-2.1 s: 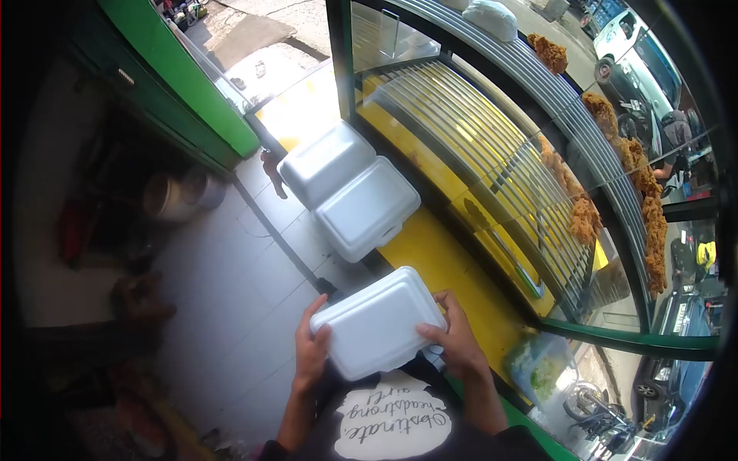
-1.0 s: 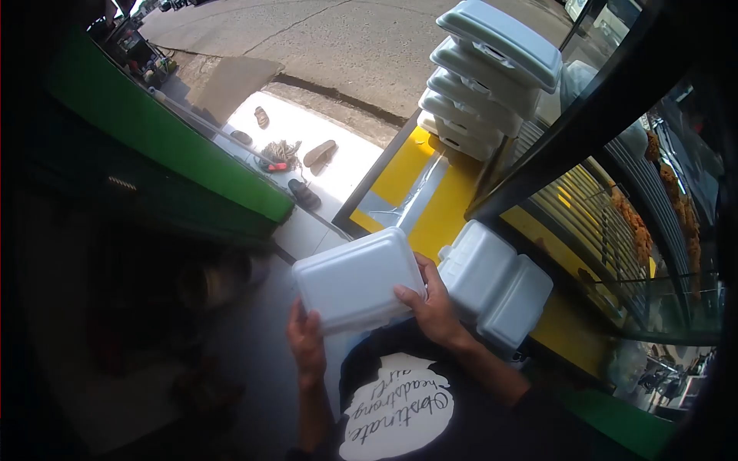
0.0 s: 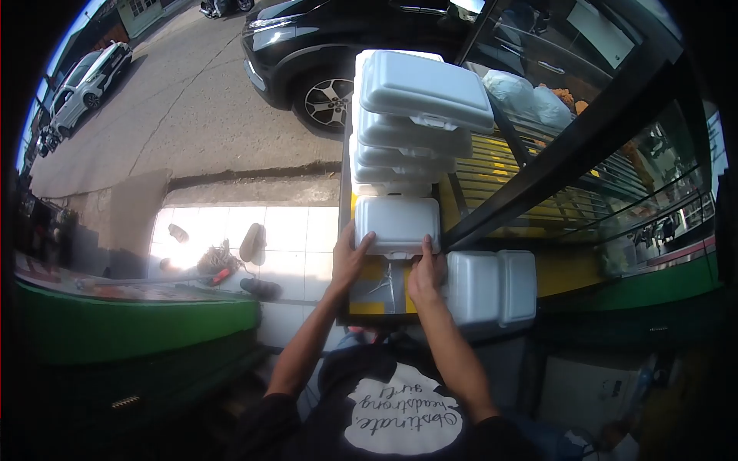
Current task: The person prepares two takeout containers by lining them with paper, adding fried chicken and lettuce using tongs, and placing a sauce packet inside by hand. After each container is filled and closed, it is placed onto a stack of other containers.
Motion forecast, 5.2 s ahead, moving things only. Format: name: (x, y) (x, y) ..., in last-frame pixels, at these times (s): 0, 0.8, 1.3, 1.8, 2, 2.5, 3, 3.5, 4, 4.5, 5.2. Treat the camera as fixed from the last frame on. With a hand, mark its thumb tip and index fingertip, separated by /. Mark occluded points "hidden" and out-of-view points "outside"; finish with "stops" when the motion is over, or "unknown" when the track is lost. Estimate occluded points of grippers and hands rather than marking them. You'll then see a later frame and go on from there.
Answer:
white foam takeout container: (494, 287) (494, 287) (493, 287) (493, 286) (498, 284) (524, 281) (597, 302) (547, 293) (547, 278) stops
sliding glass door panel: (623, 230) (623, 230) (623, 230) (623, 230) (623, 230) (623, 230) (623, 230) (623, 230) (623, 230) (642, 202) (635, 183)
left hand: (371, 234)/(360, 219) (418, 315)/(417, 300) (441, 320)/(446, 301) (443, 321)/(449, 300) (445, 321)/(449, 300) (485, 329)/(498, 301) (522, 323)/(520, 297) (554, 318)/(551, 323) (575, 305)/(565, 314) (596, 245)/(578, 226) (581, 250)/(570, 232)
right hand: (427, 237)/(428, 237) (445, 328)/(473, 293) (453, 325)/(474, 291) (460, 325)/(482, 287) (484, 320)/(508, 280) (528, 322)/(543, 280) (615, 359)/(616, 325) (589, 326)/(584, 309) (586, 288)/(587, 277) (641, 235)/(646, 221) (631, 251)/(636, 220)

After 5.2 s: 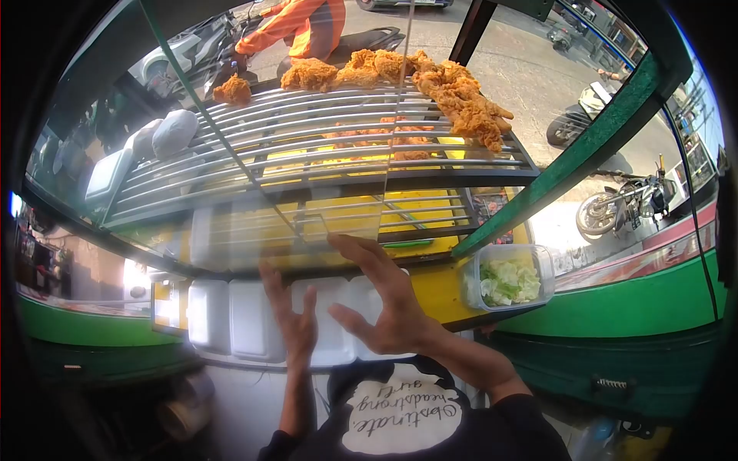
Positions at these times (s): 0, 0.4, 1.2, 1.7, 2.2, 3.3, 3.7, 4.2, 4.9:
sliding glass door panel: (317, 150) (309, 191) stops
brown paper liner: hidden hidden hidden hidden (592, 230) (373, 333) (383, 310) stops
left hand: (311, 288)/(265, 263) (359, 313)/(334, 279) (408, 338)/(397, 298) (411, 338)/(397, 298) (407, 328)/(401, 306) (362, 348)/(364, 326) (353, 329)/(370, 317) (370, 326)/(375, 308) (367, 351)/(363, 350)
right hand: (337, 309)/(337, 238) (384, 316)/(374, 303) (500, 165)/(503, 144) (505, 167)/(509, 152) (613, 268)/(612, 259) (414, 325)/(404, 316) (412, 313)/(401, 309) (412, 310)/(403, 310) (400, 313)/(399, 295)

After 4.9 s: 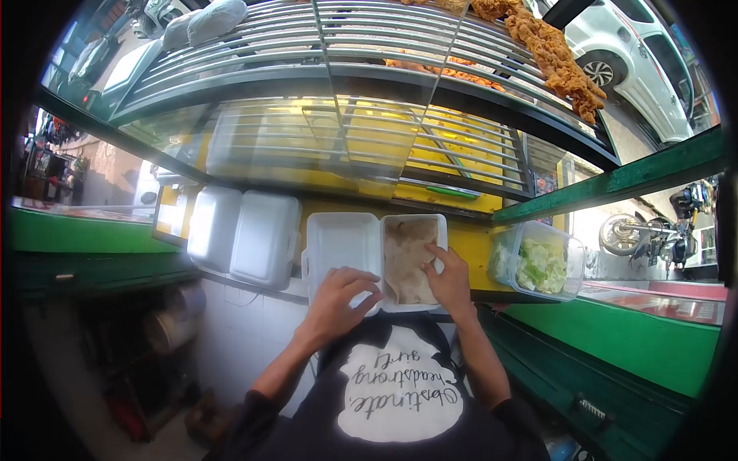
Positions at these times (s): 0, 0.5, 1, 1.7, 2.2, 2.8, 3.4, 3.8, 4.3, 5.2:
white foam takeout container: (378, 260) (335, 265) (352, 262) (314, 258) (321, 249) (317, 246) (322, 248) (325, 252) (335, 257) (347, 255)
brown paper liner: (409, 260) (371, 267) (383, 269) (347, 261) (355, 254) (355, 250) (358, 256) (361, 257) (373, 264) (379, 275)
metal tongs with green handle: (432, 188) (432, 188) (432, 188) (424, 187) (454, 210) (500, 178) (501, 144) (500, 170) (440, 288) (422, 284)
piece of fried chicken: hidden hidden hidden hidden hidden hidden hidden hidden (395, 217) (379, 235)
left hand: (381, 300)/(377, 297) (380, 318)/(361, 296) (348, 301)/(353, 293) (322, 307)/(326, 289) (335, 304)/(335, 292) (322, 307)/(337, 291) (329, 307)/(336, 296) (340, 305)/(344, 294) (347, 315)/(354, 305) (354, 297)/(362, 292)
right hand: (424, 265)/(428, 245) (394, 282)/(395, 251) (398, 283)/(403, 253) (422, 196)/(451, 161) (456, 232)/(471, 220) (507, 219)/(535, 194) (516, 166)/(524, 152) (507, 213)/(530, 196) (455, 330)/(449, 337) (441, 330)/(454, 308)

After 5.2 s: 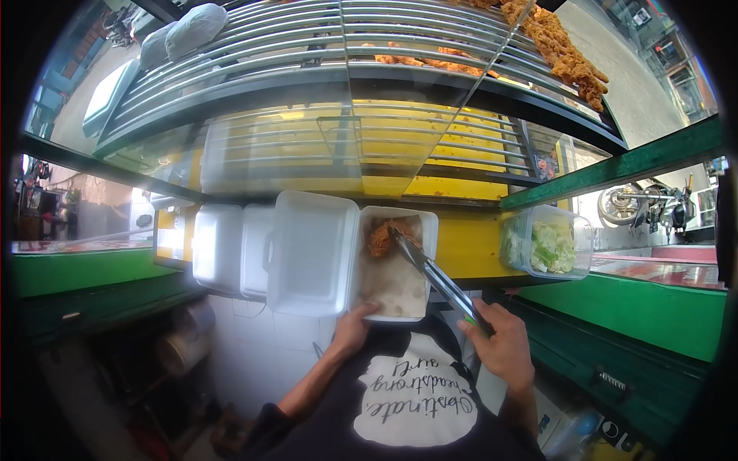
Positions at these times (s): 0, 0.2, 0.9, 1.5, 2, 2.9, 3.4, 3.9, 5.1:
white foam takeout container: (355, 257) (355, 260) (401, 271) (408, 271) (410, 271) (413, 271) (423, 267) (425, 264) (400, 258)
brown paper liner: (392, 274) (394, 277) (435, 286) (442, 285) (443, 285) (448, 284) (455, 282) (457, 279) (444, 266)
metal tongs with green handle: (439, 280) (440, 285) (562, 267) (553, 254) (593, 257) (552, 244) (586, 258) (601, 262) (499, 294)
piece of fried chicken: (391, 236) (396, 238) (439, 253) (445, 252) (446, 253) (450, 252) (458, 249) (459, 246) (436, 236)
green lettuce leaf: hidden hidden hidden hidden (539, 244) (541, 240) (551, 238) (554, 240) (443, 279)
left hand: (370, 300)/(377, 294) (369, 301)/(379, 300) (416, 322)/(419, 314) (426, 322)/(430, 312) (426, 318)/(429, 310) (433, 315)/(431, 311) (437, 309)/(438, 310) (438, 306)/(438, 307) (399, 292)/(400, 291)
right hand: (465, 324)/(474, 300) (469, 327)/(478, 302) (603, 294)/(603, 271) (601, 276)/(596, 256) (627, 285)/(631, 260) (601, 266)/(596, 248) (621, 285)/(623, 266) (634, 305)/(643, 282) (545, 318)/(542, 292)

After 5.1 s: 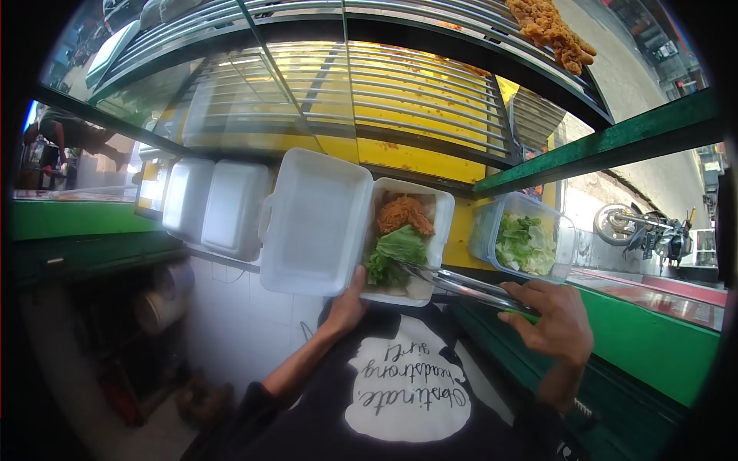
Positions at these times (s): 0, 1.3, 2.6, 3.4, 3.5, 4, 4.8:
white foam takeout container: (364, 233) (292, 228) (276, 224) (320, 221) (330, 221) (345, 235) (302, 218)
sliding glass door panel: (300, 81) (300, 81) (387, 68) (411, 94) (401, 96) (369, 91) (369, 91)
brown paper liner: (409, 248) (334, 252) (322, 251) (369, 251) (382, 251) (396, 251) (349, 237)
metal tongs with green handle: (467, 288) (381, 150) (324, 151) stops
piece of fried chicken: (405, 214) (331, 208) (317, 201) (369, 201) (383, 199) (392, 207) (339, 197)
green lettuce leaf: (394, 255) (330, 253) (319, 249) (358, 248) (367, 245) (376, 253) (340, 240)
left hand: (355, 267)/(362, 269) (280, 260)/(299, 263) (268, 257)/(288, 257) (315, 254)/(331, 254) (328, 255)/(346, 249) (363, 279)/(360, 259) (295, 250)/(314, 244)
right hand: (508, 318)/(508, 288) (390, 159)/(407, 130) (295, 95)/(259, 62) (524, 138)/(545, 109) (527, 140)/(548, 116) (534, 155)/(537, 148) (425, 254)/(404, 236)

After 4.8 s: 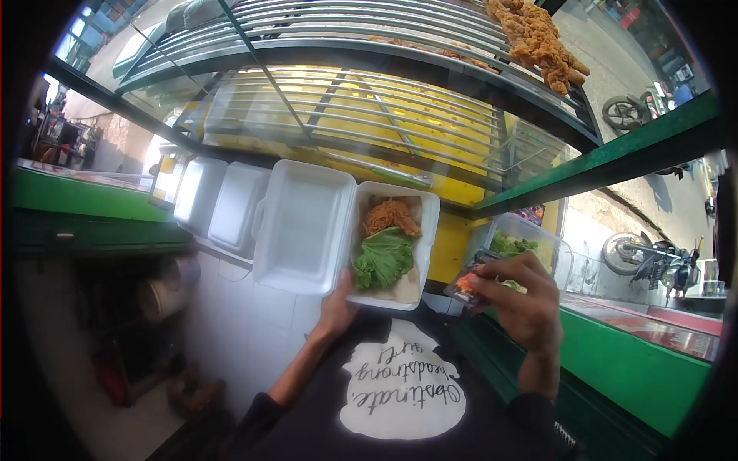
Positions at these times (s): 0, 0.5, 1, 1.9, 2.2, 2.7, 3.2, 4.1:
white foam takeout container: hidden hidden hidden hidden (175, 143) (175, 143) (175, 143) (196, 141)
white foam takeout container: (351, 236) (342, 227) (362, 236) (368, 255) (291, 288) (188, 295) (143, 245) (157, 197)
brown paper liner: (398, 259) (383, 240) (395, 243) hidden hidden hidden hidden hidden
green lettuce leaf: (383, 258) (366, 252) (384, 254) hidden hidden hidden hidden hidden
black and red sauce packet: (470, 282) (395, 267) (408, 265) hidden hidden hidden hidden hidden
left hand: (343, 269)/(359, 262) (326, 262)/(339, 262) (338, 284)/(339, 268) (354, 285)/(333, 236) (280, 322)/(261, 275) (184, 326)/(184, 315) (129, 263)/(138, 257) (143, 200)/(153, 189)
right hand: (490, 295)/(478, 281) (410, 261)/(411, 237) (424, 247)/(422, 250) (382, 257)/(405, 221) (305, 266)/(310, 240) (189, 280)/(196, 248) (150, 236)/(166, 215) (198, 140)/(215, 145)

